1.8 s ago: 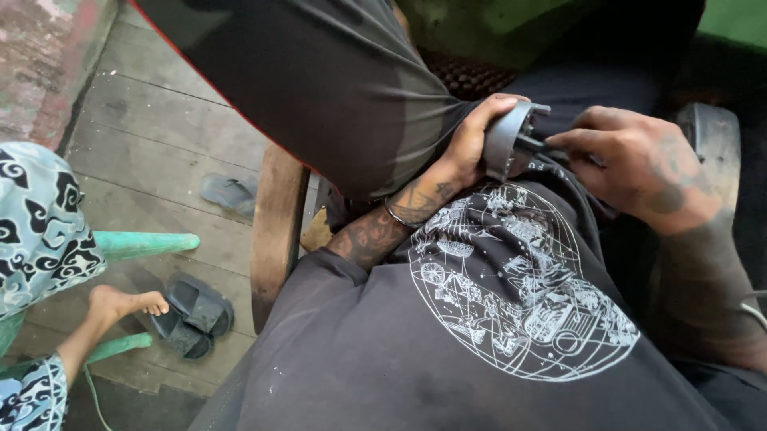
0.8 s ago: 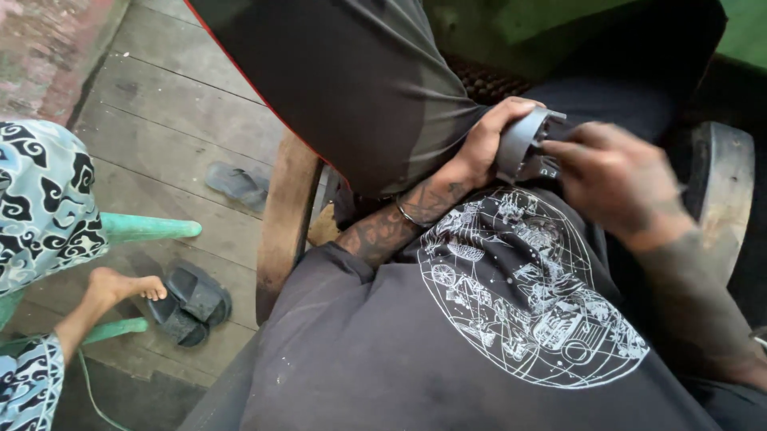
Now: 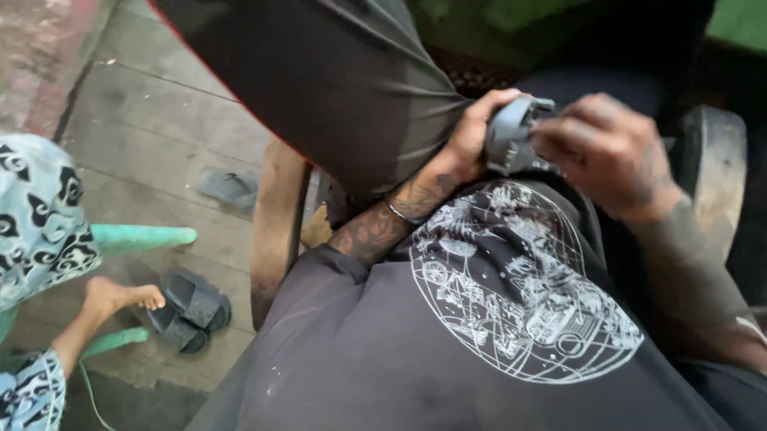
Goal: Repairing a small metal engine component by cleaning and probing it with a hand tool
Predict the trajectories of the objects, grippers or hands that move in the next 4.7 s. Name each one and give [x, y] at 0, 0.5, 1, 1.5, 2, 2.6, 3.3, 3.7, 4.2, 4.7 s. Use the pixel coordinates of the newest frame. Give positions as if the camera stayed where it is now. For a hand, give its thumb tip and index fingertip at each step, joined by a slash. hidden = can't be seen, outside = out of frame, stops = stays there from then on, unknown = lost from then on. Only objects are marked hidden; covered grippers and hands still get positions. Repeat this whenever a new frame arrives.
grey rounded metal engine component: [514, 135] [505, 138] [495, 127] [494, 131] [496, 130] [493, 129] [519, 153] [519, 154] [519, 155] [518, 160]
dark grey toothbrush: [590, 134] [611, 106] [578, 121] [589, 95] [622, 79] [618, 86] [623, 100] [616, 109] [608, 103] [607, 102]
left hand: [515, 90]/[529, 106] [505, 96]/[527, 101] [486, 88]/[510, 92] [486, 91]/[514, 95] [490, 91]/[518, 92] [487, 90]/[516, 88] [516, 127]/[538, 123] [519, 125]/[538, 125] [520, 125]/[539, 128] [525, 128]/[541, 130]
right hand: [536, 137]/[536, 131] [579, 89]/[585, 86] [539, 115]/[551, 114] [545, 96]/[558, 98] [582, 71]/[595, 83] [569, 84]/[587, 90] [574, 92]/[605, 111] [556, 111]/[594, 127] [570, 92]/[611, 109] [555, 98]/[588, 117]

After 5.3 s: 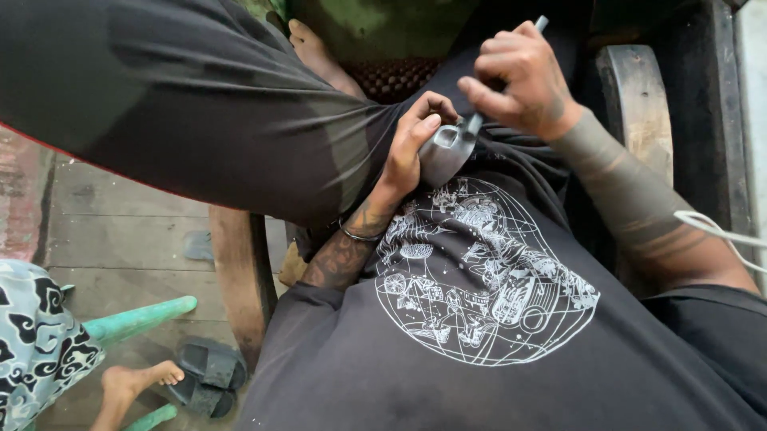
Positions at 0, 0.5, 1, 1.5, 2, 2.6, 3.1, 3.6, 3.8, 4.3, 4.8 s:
grey rounded metal engine component: [447, 152] [443, 151] [445, 150] [444, 148] [449, 156] [460, 154] [441, 139] [455, 130] [453, 135] [472, 141] [471, 155]
dark grey toothbrush: [505, 77] [506, 78] [505, 74] [506, 78] [506, 89] [530, 79] [504, 104] [483, 93] [484, 99] [488, 93] [488, 86]
left hand: [437, 118]/[450, 118] [432, 111]/[447, 117] [431, 106]/[448, 118] [428, 105]/[447, 117] [437, 110]/[460, 112] [447, 117]/[464, 112] [426, 122]/[441, 88] [450, 119]/[445, 75] [442, 144]/[449, 81] [443, 110]/[477, 108] [465, 117]/[482, 125]
right hand: [458, 83]/[497, 90] [451, 90]/[492, 97] [453, 85]/[493, 93] [451, 89]/[493, 97] [442, 100]/[490, 109] [468, 81]/[502, 93] [467, 100]/[485, 99] [461, 97]/[456, 80] [459, 111]/[459, 86] [474, 116]/[470, 84] [461, 109]/[456, 78]

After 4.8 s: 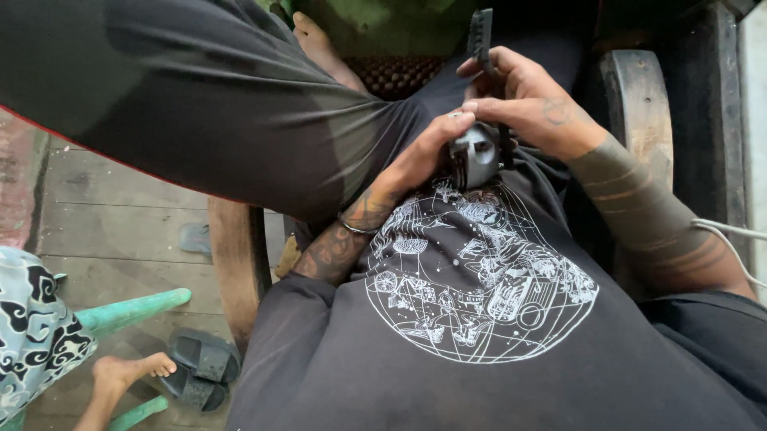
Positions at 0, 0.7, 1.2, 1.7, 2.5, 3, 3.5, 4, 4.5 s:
grey rounded metal engine component: [475, 153] [425, 116] [430, 121] [432, 121] [436, 121] [435, 118] [435, 121] [437, 122] [428, 125]
dark grey toothbrush: [494, 84] [513, 95] [529, 115] [531, 104] [520, 126] [618, 158] [567, 295] [545, 179] [534, 118]
left hand: [469, 114]/[486, 124] [408, 88]/[434, 86] [432, 100]/[442, 94] [435, 101]/[443, 96] [442, 103]/[445, 97] [427, 96]/[434, 91] [428, 100]/[435, 96] [430, 103]/[435, 97] [415, 105]/[428, 99]
right hand: [466, 107]/[462, 75] [474, 98]/[463, 78] [480, 123]/[471, 107] [477, 109]/[478, 101] [483, 118]/[481, 115] [506, 132]/[534, 148] [413, 263]/[439, 278] [445, 249]/[449, 261] [483, 105]/[487, 94]

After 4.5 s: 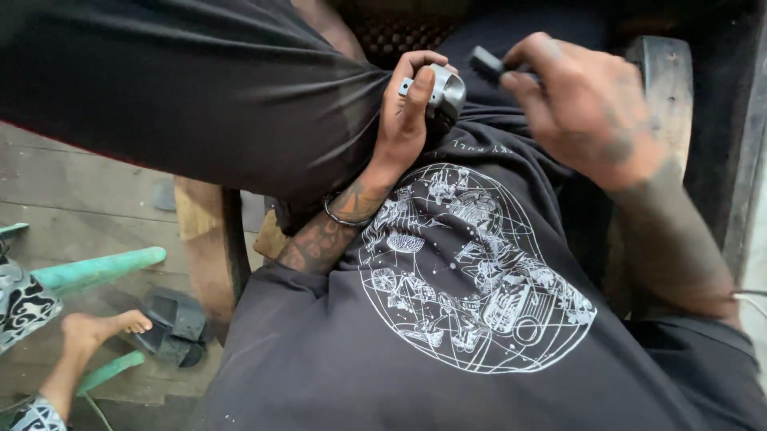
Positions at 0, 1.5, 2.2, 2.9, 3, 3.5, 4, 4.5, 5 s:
dark grey toothbrush: [563, 102] [527, 125] [519, 130] [522, 123] [538, 109] [532, 130] [522, 128] [534, 129] [521, 127]
left hand: [428, 71]/[442, 64] [456, 94]/[450, 81] [451, 102]/[453, 85] [450, 91]/[446, 78] [450, 87]/[446, 77] [448, 88]/[444, 77] [449, 87]/[445, 81] [448, 81]/[445, 82] [448, 90]/[451, 86]
right hand: [507, 79]/[512, 66] [486, 109]/[490, 108] [485, 118]/[488, 128] [483, 108]/[482, 109] [483, 107]/[488, 99] [478, 118]/[491, 111] [481, 113]/[490, 109] [479, 104]/[497, 122] [481, 111]/[484, 129]

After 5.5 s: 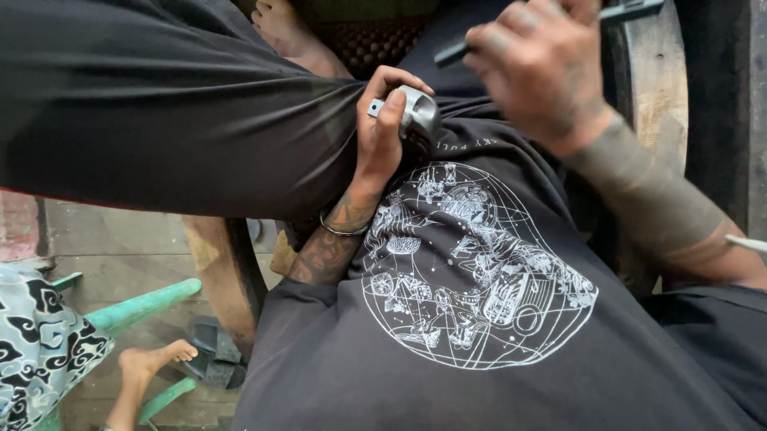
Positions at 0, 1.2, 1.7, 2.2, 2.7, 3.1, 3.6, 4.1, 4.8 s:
grey rounded metal engine component: [412, 116] [420, 126] [414, 141] [420, 142] [425, 150] [424, 143] [424, 142] [416, 133] [416, 133]
dark grey toothbrush: [548, 31] [515, 42] [496, 67] [497, 65] [496, 72] [511, 62] [509, 63] [504, 64] [498, 75]
left hand: [402, 92]/[419, 90] [378, 91]/[424, 96] [373, 104]/[434, 119] [379, 95]/[435, 116] [393, 108]/[435, 128] [391, 94]/[432, 120] [395, 90]/[435, 120] [385, 79]/[431, 111] [390, 79]/[436, 114]
right hand: [463, 51]/[475, 47] [450, 82]/[455, 71] [442, 117]/[443, 107] [439, 117]/[443, 107] [439, 129]/[443, 118] [437, 111]/[446, 105] [437, 114]/[443, 103] [433, 120]/[437, 109] [436, 138]/[430, 120]

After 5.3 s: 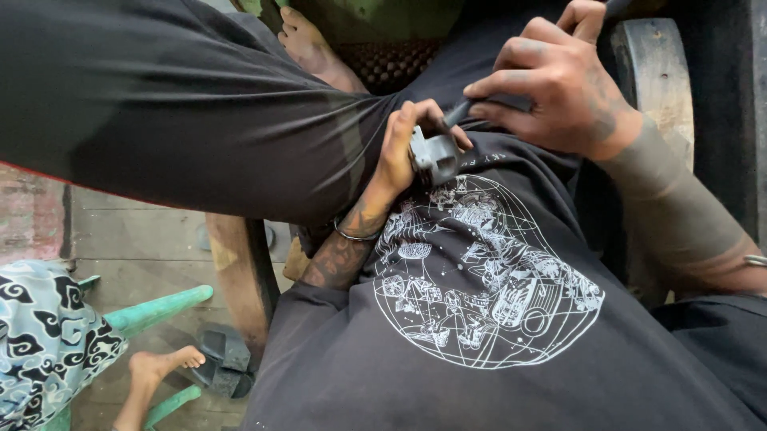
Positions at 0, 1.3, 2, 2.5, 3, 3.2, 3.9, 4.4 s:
grey rounded metal engine component: [435, 156] [444, 125] [422, 123] [411, 109] [407, 104] stops
dark grey toothbrush: [535, 61] [535, 58] [518, 64] [491, 87] [475, 100] [504, 57] [471, 102] [471, 97]
left hand: [408, 102]/[441, 136] [449, 118]/[441, 76] [397, 90]/[428, 66] [374, 75]/[416, 71] [367, 75]/[405, 79] [367, 76]/[403, 76] [369, 73]/[407, 78] [370, 77]/[408, 82]
right hand: [464, 107]/[469, 96] [472, 91]/[482, 81] [456, 105]/[458, 92] [433, 126]/[432, 111] [427, 132]/[433, 117] [453, 83]/[461, 71] [419, 135]/[425, 134] [422, 134]/[431, 131]

